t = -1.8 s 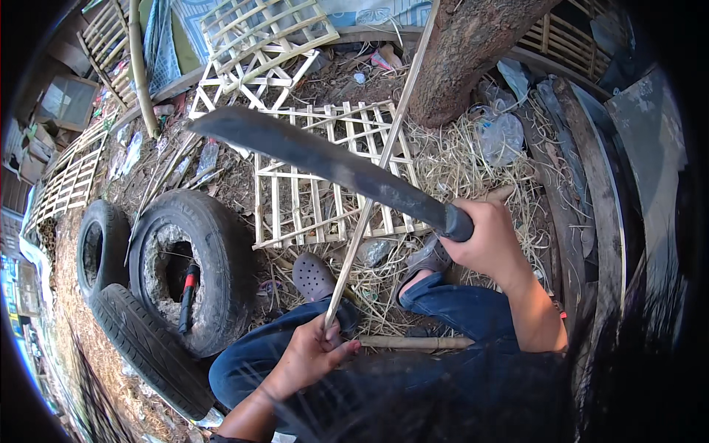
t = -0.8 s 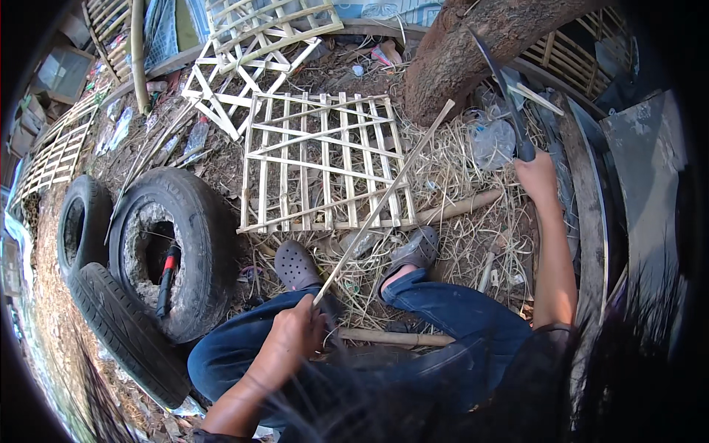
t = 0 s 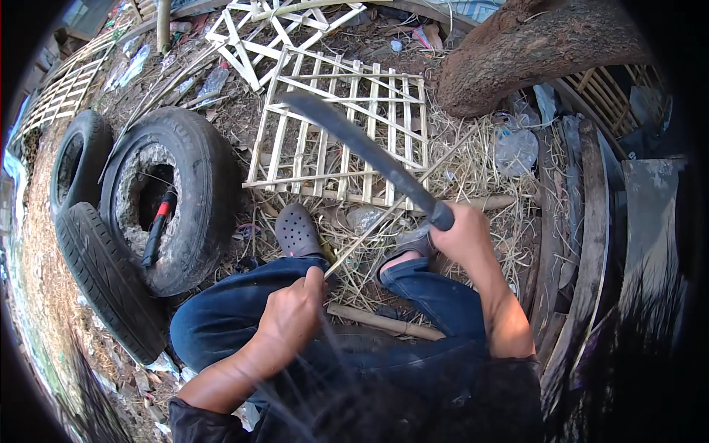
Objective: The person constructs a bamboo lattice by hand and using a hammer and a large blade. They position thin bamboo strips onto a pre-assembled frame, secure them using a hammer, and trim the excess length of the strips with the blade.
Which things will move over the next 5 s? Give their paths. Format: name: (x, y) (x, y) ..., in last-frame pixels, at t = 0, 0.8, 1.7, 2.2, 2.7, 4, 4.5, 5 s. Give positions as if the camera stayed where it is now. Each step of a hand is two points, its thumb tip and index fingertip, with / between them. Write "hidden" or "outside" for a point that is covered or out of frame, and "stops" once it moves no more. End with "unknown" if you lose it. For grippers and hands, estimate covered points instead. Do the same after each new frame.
machete with dark handle: (368, 151) (499, 150) (442, 160) (485, 185) (491, 171) (431, 183) (451, 170) (508, 179)
thin bamboo strip: (393, 207) (395, 202) (381, 200) (350, 220) (360, 273) (414, 260) (408, 268) (341, 227)
left hand: (323, 290)/(312, 289) (320, 288)/(308, 287) (407, 308)/(383, 292) (357, 254)/(338, 236) (304, 309)/(280, 267) (396, 331)/(367, 316) (393, 337)/(362, 321) (330, 319)/(294, 314)
right hand: (435, 223)/(441, 218) (508, 211)/(511, 215) (408, 293)/(413, 292) (430, 304)/(444, 288) (466, 277)/(475, 267) (468, 251)/(472, 248) (473, 244)/(476, 242) (487, 237)/(486, 243)

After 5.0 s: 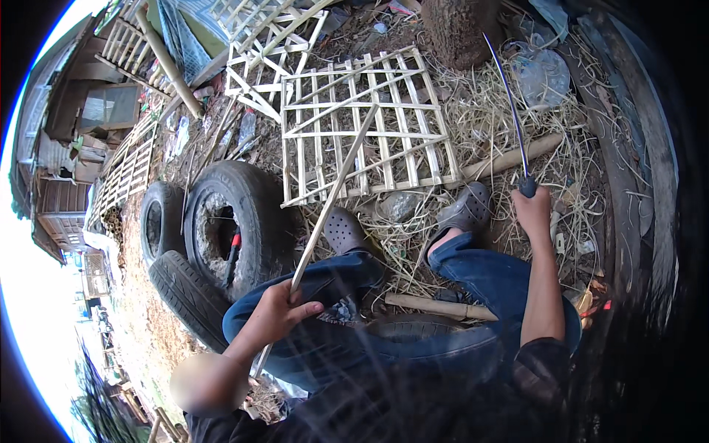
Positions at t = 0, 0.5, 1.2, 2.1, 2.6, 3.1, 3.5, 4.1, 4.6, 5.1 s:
machete with dark handle: (515, 115) (422, 114) (567, 106) (522, 176) (505, 187) stops
thin bamboo strip: (319, 227) (365, 193) (382, 209) (277, 247) (280, 268) (342, 194) (437, 199) (459, 193) (447, 190) (447, 187)
left hand: (323, 307)/(291, 305) (359, 278)/(328, 264) (359, 295)/(331, 281) (273, 256)/(259, 255) (277, 274)/(266, 274) (259, 285)/(247, 247) (256, 289)/(244, 266) (261, 293)/(253, 272) stops
right hand: (515, 192)/(518, 198) (457, 220)/(465, 218) (553, 182)/(555, 193) (526, 226)/(534, 225) (396, 267)/(392, 248) (440, 235)/(443, 234) (521, 238)/(531, 241) (526, 223)/(535, 226) (516, 234)/(522, 238) (518, 226)/(525, 229)

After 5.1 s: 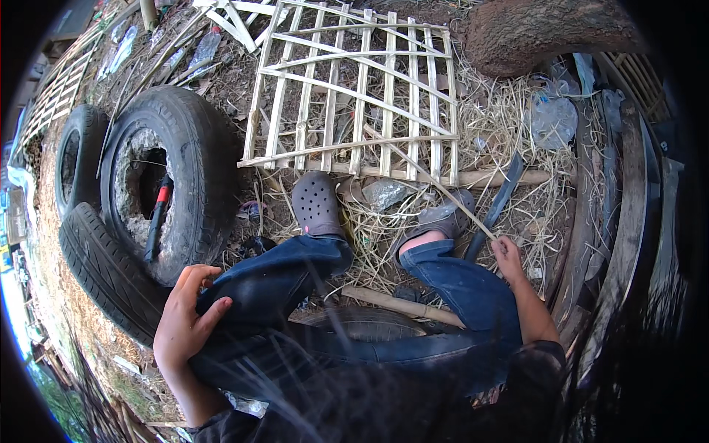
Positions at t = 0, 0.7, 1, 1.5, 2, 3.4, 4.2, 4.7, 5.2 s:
machete with dark handle: (497, 206) (497, 206) (497, 206) (497, 206) (497, 206) (490, 198) (356, 101) (401, 152) (656, 159)
thin bamboo strip: (432, 182) (431, 170) (426, 170) (417, 169) (487, 197) (366, 88) (423, 170) (452, 225) (456, 200)
left hand: (229, 303)/(216, 273) (229, 295)/(215, 269) (232, 291)/(214, 270) (235, 288)/(218, 267) (250, 305)/(232, 276) (340, 302)/(319, 291) (362, 327)/(325, 305) (367, 352)/(327, 329) (352, 349)/(308, 333)
right hand: (494, 244)/(498, 248) (496, 226)/(498, 227) (490, 226)/(491, 227) (487, 221)/(488, 222) (565, 253)/(567, 252) (463, 243)/(471, 244) (467, 267)/(484, 251) (546, 240)/(564, 230) (636, 243)/(637, 247)

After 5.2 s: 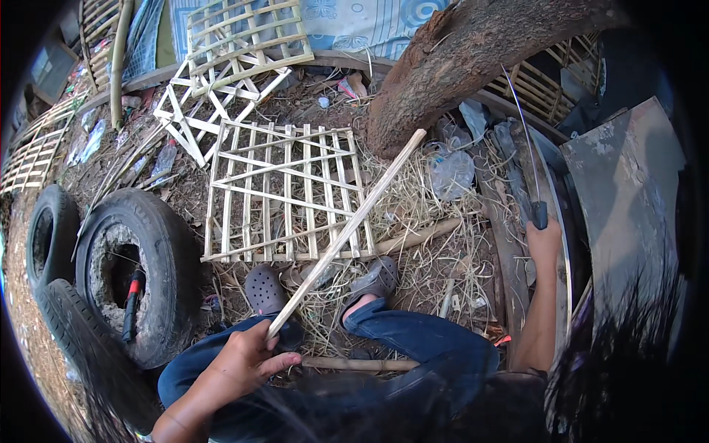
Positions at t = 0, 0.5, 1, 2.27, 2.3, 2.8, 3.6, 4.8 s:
machete with dark handle: (530, 150) (303, 239) (395, 166) (318, 221) (319, 220) (512, 170) (477, 158) (258, 285)
thin bamboo strip: (338, 246) (348, 261) (350, 261) (355, 257) (354, 258) (349, 251) (335, 256) (338, 267)
left hand: (298, 360)/(265, 352) (308, 371)/(277, 362) (305, 363)/(277, 357) (300, 350)/(271, 343) (302, 352)/(273, 346) (298, 348)/(272, 334) (278, 344)/(257, 341) (315, 382)/(275, 372)
right hand: (533, 222)/(536, 225) (421, 278)/(429, 263) (471, 222)/(476, 210) (425, 272)/(431, 258) (424, 269)/(430, 255) (499, 252)/(503, 259) (496, 220)/(501, 222) (376, 317)/(380, 297)

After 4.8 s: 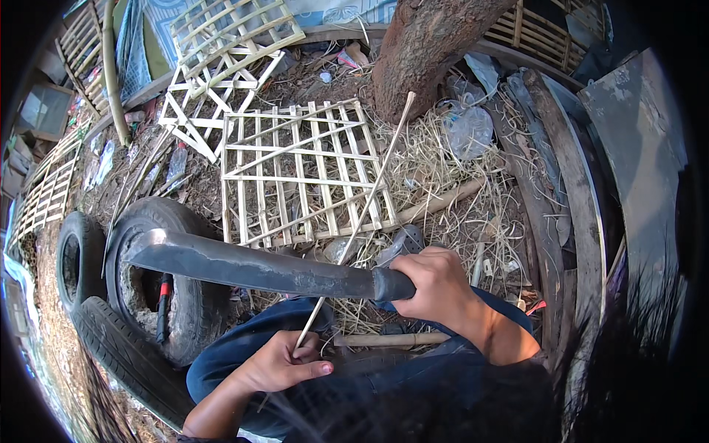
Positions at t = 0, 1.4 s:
machete with dark handle: (271, 271) (450, 232)
thin bamboo strip: (349, 244) (229, 269)
left hand: (333, 366)/(291, 359) (258, 292)/(257, 293)
right hand: (394, 293)/(396, 272) (456, 267)/(466, 256)

